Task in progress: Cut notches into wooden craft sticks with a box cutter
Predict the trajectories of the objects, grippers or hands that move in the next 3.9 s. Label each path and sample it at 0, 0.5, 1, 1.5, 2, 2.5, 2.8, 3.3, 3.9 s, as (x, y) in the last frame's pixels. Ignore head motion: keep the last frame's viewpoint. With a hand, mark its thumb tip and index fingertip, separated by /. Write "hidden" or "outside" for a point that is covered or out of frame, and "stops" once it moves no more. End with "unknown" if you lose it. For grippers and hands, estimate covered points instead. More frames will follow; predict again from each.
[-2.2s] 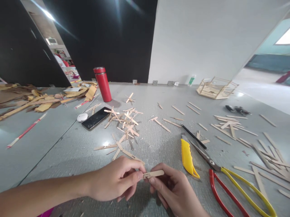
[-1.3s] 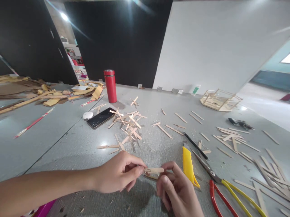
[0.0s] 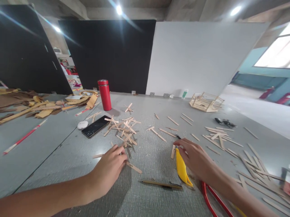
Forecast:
notched wooden craft stick: (132, 166) (137, 156) (141, 155) (134, 163) (135, 163) (135, 163) (134, 161) (131, 159) (127, 158)
notched wooden craft stick: (159, 135) (159, 138) (156, 156) stops
plain wooden craft stick: (173, 121) (173, 121) (173, 121) (173, 121) (173, 121) (173, 121) (173, 120) (173, 123) (151, 192)
slim gold pen: (162, 184) (162, 184) (162, 184) (162, 184) (162, 184) (162, 184) (162, 184) (162, 184) (156, 182)
left hand: (123, 160)/(128, 167) (128, 157)/(132, 159) (129, 156)/(134, 160) (124, 161)/(129, 168) (124, 164)/(128, 170) (125, 165)/(129, 170) (122, 163)/(128, 167) (117, 160)/(127, 163) (137, 194)/(139, 196)
right hand: (178, 145)/(172, 146) (168, 152)/(161, 146) (170, 162)/(165, 164) (172, 163)/(165, 166) (199, 131)/(193, 133) (206, 129)/(205, 131) (177, 126)/(177, 123) (173, 125)/(172, 127) (171, 185)/(161, 191)

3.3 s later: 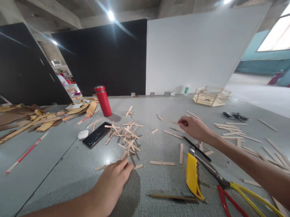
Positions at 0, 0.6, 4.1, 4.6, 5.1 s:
notched wooden craft stick: (135, 168) (129, 168) stops
plain wooden craft stick: (177, 124) (160, 209) hidden (150, 202) (147, 201)
black pen: (197, 149) (197, 149) (189, 212) (178, 198) (177, 196)
slim gold pen: (174, 197) (165, 193) (143, 186) stops
left hand: (121, 171)/(131, 172) (144, 211)/(147, 213) unknown
right hand: (177, 125)/(177, 127) (182, 197)/(172, 205) (153, 205)/(162, 210) (148, 189)/(161, 203) (149, 186)/(162, 203)

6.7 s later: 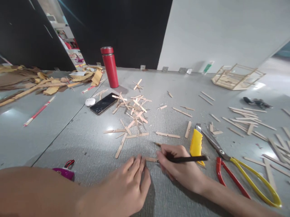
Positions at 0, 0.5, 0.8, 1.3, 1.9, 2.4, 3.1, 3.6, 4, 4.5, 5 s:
plain wooden craft stick: (152, 160) (158, 161) (158, 162) (157, 159) (157, 159) (153, 157) (155, 157) stops
black pen: (184, 159) (211, 156) (199, 150) (208, 149) (204, 150) (188, 162) (184, 156) (183, 159) (183, 158) (183, 158) (186, 157)
left hand: (143, 185)/(148, 168) (148, 202)/(151, 183) (142, 185)/(153, 169) (147, 210)/(154, 208) (147, 213)/(155, 209) (140, 185)/(151, 171) (143, 178)/(155, 164) (142, 185)/(155, 168) (141, 184)/(154, 168) (139, 188)/(153, 167) (139, 188)/(153, 169)
right hand: (154, 152)/(167, 167) (165, 139)/(177, 151) (160, 141)/(173, 156) (167, 136)/(177, 152) (166, 137)/(176, 154) (156, 151)/(169, 166) (155, 147)/(168, 160) (152, 154)/(167, 165) (154, 151)/(168, 164) (154, 152)/(168, 166) (157, 151)/(171, 165)

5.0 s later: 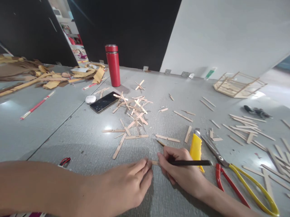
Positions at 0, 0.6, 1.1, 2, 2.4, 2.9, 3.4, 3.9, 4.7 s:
black pen: (186, 163) (185, 164) (185, 165) (194, 160) (186, 164) (185, 165) stops
left hand: (135, 191)/(150, 173) (138, 190)/(152, 174) (138, 188)/(151, 173) (143, 204)/(148, 205) (141, 187)/(145, 177) (139, 187)/(147, 176) (135, 185)/(148, 174) stops
right hand: (156, 154)/(169, 170) (157, 155)/(171, 170) (157, 155)/(169, 169) (160, 151)/(173, 165) (157, 156)/(171, 171) (155, 156)/(169, 170) (155, 157)/(171, 169) (157, 157)/(172, 168) (158, 156)/(173, 168)

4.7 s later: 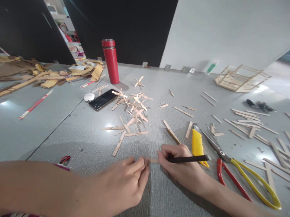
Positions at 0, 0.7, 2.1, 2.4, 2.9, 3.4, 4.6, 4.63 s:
left hand: (135, 181)/(148, 170) (137, 180)/(149, 169) (141, 179)/(149, 167) (141, 178)/(150, 166) (141, 179)/(150, 167) (141, 179)/(149, 167) (138, 178)/(149, 168) (138, 178)/(149, 168)
right hand: (159, 152)/(174, 163) (158, 151)/(170, 166) (156, 148)/(168, 163) (156, 150)/(170, 162) (155, 149)/(168, 162) (156, 150)/(170, 161) (154, 149)/(166, 163) (153, 148)/(166, 163)

